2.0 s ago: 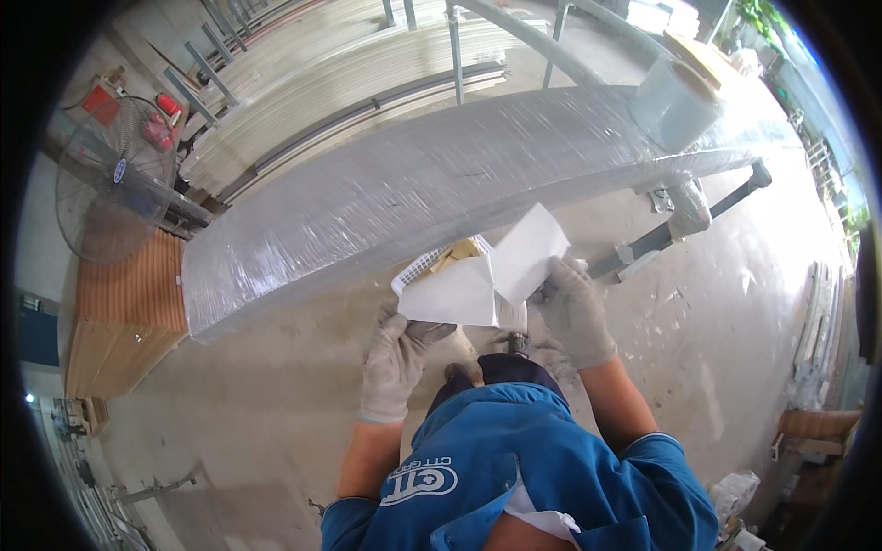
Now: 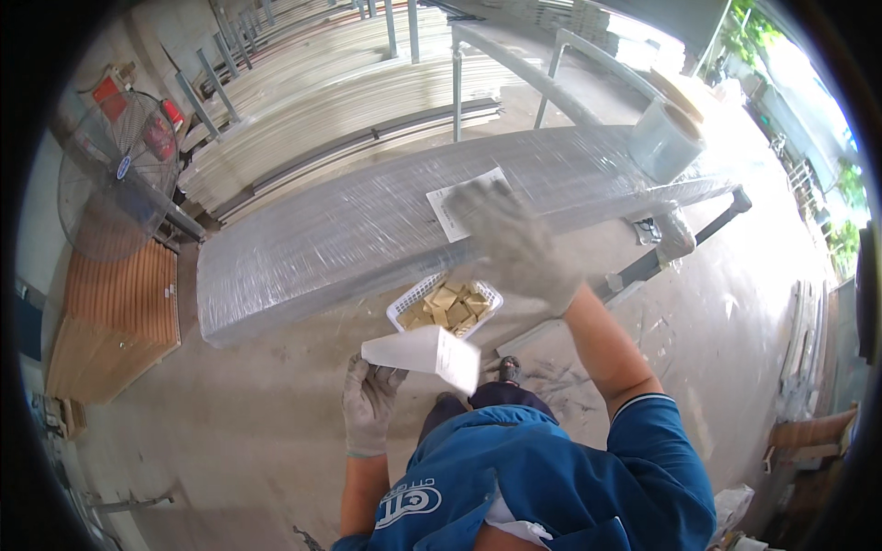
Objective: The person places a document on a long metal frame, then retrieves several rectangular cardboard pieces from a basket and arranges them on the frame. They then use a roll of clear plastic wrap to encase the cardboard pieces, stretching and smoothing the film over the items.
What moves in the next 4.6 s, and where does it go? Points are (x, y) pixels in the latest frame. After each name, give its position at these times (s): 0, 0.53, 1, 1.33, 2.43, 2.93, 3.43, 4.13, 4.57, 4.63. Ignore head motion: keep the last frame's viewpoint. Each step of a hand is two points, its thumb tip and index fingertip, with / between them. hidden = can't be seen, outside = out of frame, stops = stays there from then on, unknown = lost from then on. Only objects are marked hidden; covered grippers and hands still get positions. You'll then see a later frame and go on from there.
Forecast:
white label backing sheet: (430, 354) (443, 352) (482, 358) (478, 365) (491, 318) (503, 315) (450, 337) hidden hidden hidden
roll of clear plastic wrap: (666, 139) (666, 139) (666, 139) (666, 139) (666, 139) (666, 139) (666, 139) (644, 146) (653, 248) (652, 245)
left hand: (358, 361)/(367, 352) (370, 353)/(383, 340) (436, 344)/(446, 324) (473, 364)/(472, 311) (483, 305)/(479, 301) (510, 313)/(502, 300) (450, 321)/(431, 309) (531, 295)/(518, 278) (635, 240)/(644, 231) (640, 242)/(641, 233)
right hand: (451, 272)/(451, 202) (427, 321)/(415, 243) (492, 356)/(485, 329) (487, 338)/(483, 329) (499, 322)/(488, 297) (507, 299)/(507, 297) (533, 286)/(531, 268) (662, 122)/(660, 101) (706, 230)/(714, 209) (700, 246)/(713, 229)

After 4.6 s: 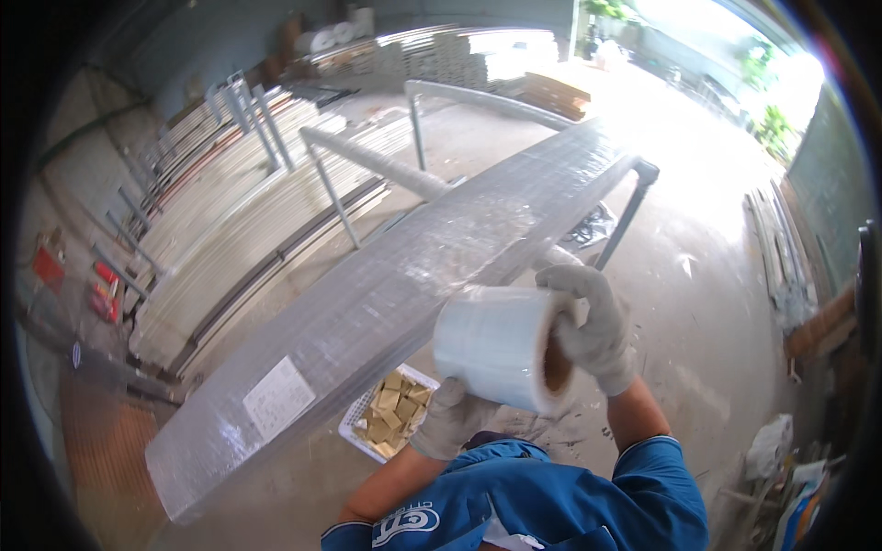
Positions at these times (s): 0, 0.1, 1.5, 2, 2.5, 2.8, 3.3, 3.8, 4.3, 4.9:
roll of clear plastic wrap: (503, 349) (503, 343) (522, 387) (611, 314) (676, 242) (676, 196) (659, 175) (626, 140) (604, 125) (632, 159)
long plastic-wrapped bundle of panels: (420, 275) (420, 275) (420, 275) (420, 275) (420, 275) (420, 275) (540, 194) (526, 177) (511, 166) (530, 173)
left hand: (448, 377)/(491, 329) (459, 374)/(490, 329) (162, 515)/(158, 521) (399, 373)/(403, 364) (579, 270)/(597, 270) (558, 225)/(566, 218) (516, 207)/(519, 196) (509, 198)/(510, 185) (511, 208)/(511, 191) (472, 206)/(470, 194)
right hand: (562, 302)/(558, 276) (561, 324)/(565, 302) (447, 308)/(465, 256) (546, 216)/(563, 184) (611, 177)/(614, 154) (611, 189)/(596, 150) (606, 180)/(586, 143) (557, 128)/(549, 128) (531, 122)/(529, 127) (575, 171)/(553, 138)

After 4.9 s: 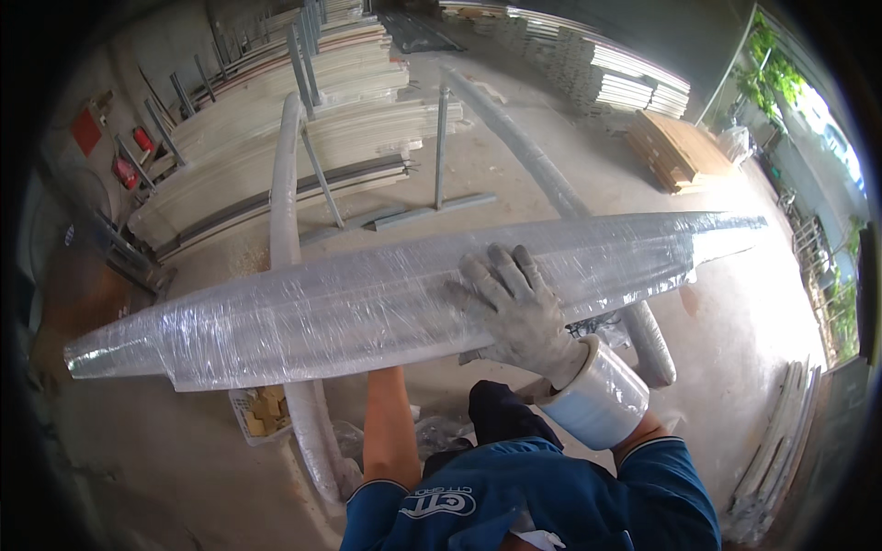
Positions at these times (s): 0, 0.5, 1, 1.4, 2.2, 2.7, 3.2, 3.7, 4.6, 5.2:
roll of clear plastic wrap: (595, 394) (601, 318) (583, 223) (574, 169) (525, 372) (468, 404) (470, 388) (422, 402) (427, 478) (448, 465)
long plastic-wrapped bundle of panels: (427, 300) (381, 276) (355, 226) (335, 219) (288, 262) stops
twisted strip of plastic film: hidden hidden hidden hidden (419, 436) (412, 463) (390, 423) (375, 442) (344, 478) (379, 492)
left hand: (341, 301)/(363, 276) (334, 288)/(351, 263) (324, 265)/(338, 245) (332, 263)/(343, 246) (400, 422)/(399, 420) (403, 478)/(397, 472) (321, 456)/(320, 443) (346, 491)/(346, 488) (332, 495)/(327, 484) (351, 468)/(353, 464)
right hand: (468, 358)/(453, 287) (463, 293)/(437, 223) (427, 183)/(439, 158) (430, 159)/(433, 146) (389, 385)/(368, 356) (368, 426)/(373, 427) (390, 417)/(395, 423) (368, 439)/(367, 437) (348, 498)/(356, 507) (386, 495)/(400, 500)

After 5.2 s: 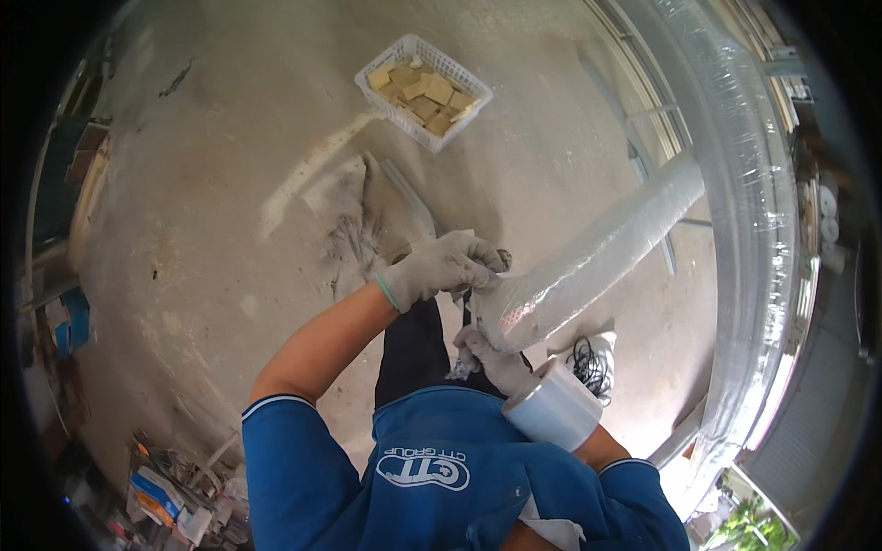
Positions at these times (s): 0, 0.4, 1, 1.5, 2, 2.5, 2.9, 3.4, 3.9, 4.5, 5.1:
roll of clear plastic wrap: (554, 405) (575, 436) (582, 402) (589, 359) (589, 349) (583, 361) (605, 417) (554, 422) (548, 429) (530, 413) (551, 443)
twisted strip of plastic film: (467, 324) (500, 285) (513, 289) (522, 286) (531, 286) (528, 288) (493, 287) (455, 324) (452, 328) (462, 299) (460, 331)
left hand: (494, 281)/(496, 279) (499, 281)/(498, 269) (500, 291)/(501, 279) (503, 293)/(513, 280) (509, 295)/(518, 286) (505, 292)/(505, 284) (499, 289)/(501, 287) (491, 279)/(490, 290) (503, 280)/(502, 287) (494, 253)/(496, 251) (469, 290)/(470, 293)
right hand: (468, 334)/(456, 344) (524, 345)/(517, 338) (541, 303)/(540, 296) (511, 258)/(514, 256) (498, 270)/(499, 253) (514, 270)/(521, 257) (520, 370)/(518, 345) (438, 388)/(439, 382) (429, 389)/(433, 386) (440, 341)/(444, 339) (481, 373)/(478, 367)

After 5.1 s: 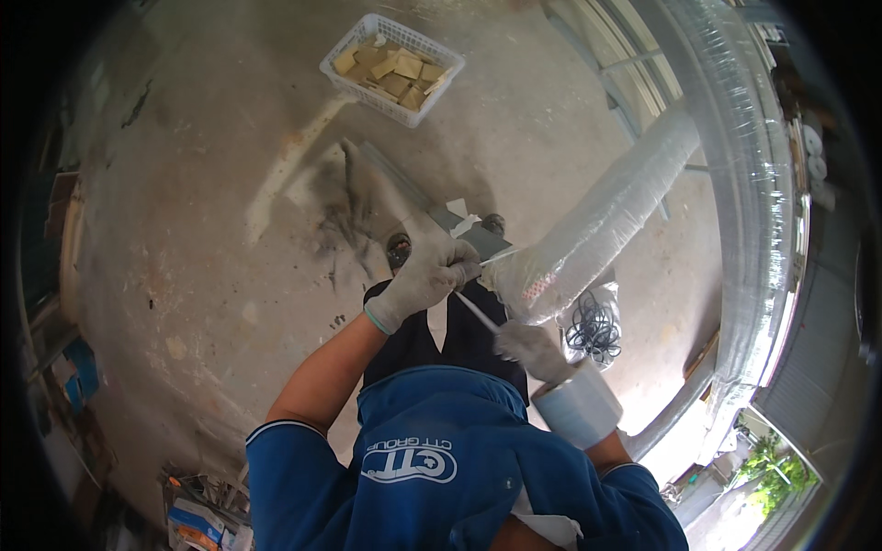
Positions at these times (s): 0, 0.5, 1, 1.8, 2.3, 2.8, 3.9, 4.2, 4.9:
roll of clear plastic wrap: (577, 404) (590, 386) (585, 362) (613, 298) (613, 316) (627, 289) (633, 282) stops
twisted strip of plastic film: (473, 306) (509, 239) (519, 251) (541, 244) (527, 254) (519, 248) (510, 260) (506, 256) (507, 268)
left hand: (477, 264)/(478, 267) (494, 237)/(493, 222) (512, 252)/(511, 240) (513, 262)/(516, 255) (517, 254)/(512, 259) (510, 251)/(508, 264) (497, 280)/(503, 268) (478, 237)/(482, 242) (498, 275)/(495, 261)
right hand: (499, 345)/(495, 338) (558, 281)/(555, 278) (546, 253)/(539, 258) (509, 230)/(511, 236) (527, 246)/(528, 246) (522, 256)/(522, 256) (512, 261)/(508, 264) (518, 259)/(520, 256) (514, 264)/(506, 264)

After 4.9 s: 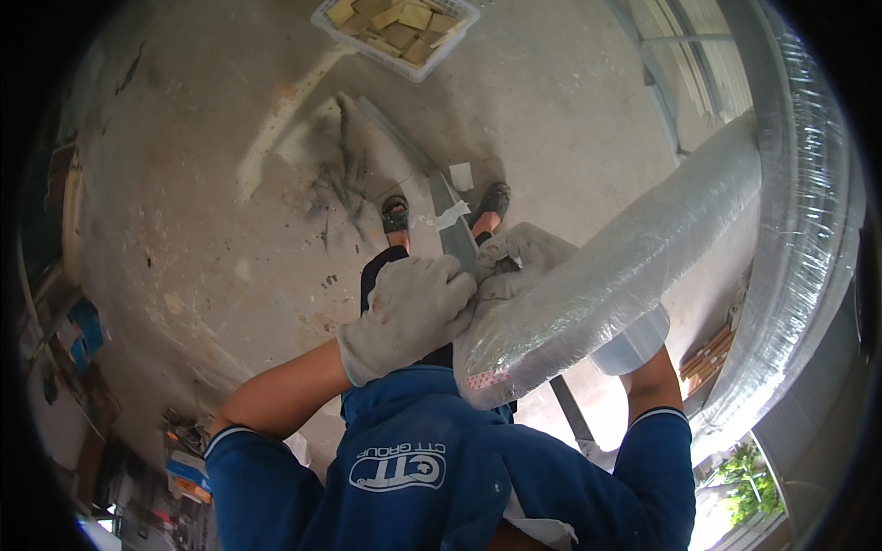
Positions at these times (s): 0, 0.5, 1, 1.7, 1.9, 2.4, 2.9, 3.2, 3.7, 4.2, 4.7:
roll of clear plastic wrap: (631, 342) (628, 343) (631, 341) (620, 357) (605, 387) (581, 405) (542, 415) (520, 423) (477, 426) (516, 435) (500, 426)
twisted strip of plastic film: (478, 300) (494, 297) (484, 295) (502, 287) (482, 258) (483, 267) (451, 343) (439, 346) (401, 322) (467, 276) (452, 315)
left hand: (466, 308)/(464, 292) (462, 305)/(462, 298) (472, 302)/(475, 295) (511, 260)/(509, 249) (489, 219)/(479, 219) (476, 242)/(483, 246) (449, 345)/(464, 343) (423, 319)/(450, 325) (448, 288)/(454, 289) (438, 271)/(439, 274) (433, 314)/(436, 303)
right hand: (487, 297)/(479, 292) (484, 290)/(475, 276) (483, 282)/(485, 277) (507, 282)/(510, 281) (524, 294)/(525, 296) (515, 314)/(514, 319) (461, 347)/(455, 355) (428, 382)/(429, 388) (390, 353)/(387, 364) (441, 356)/(444, 327) (429, 341)/(417, 343)

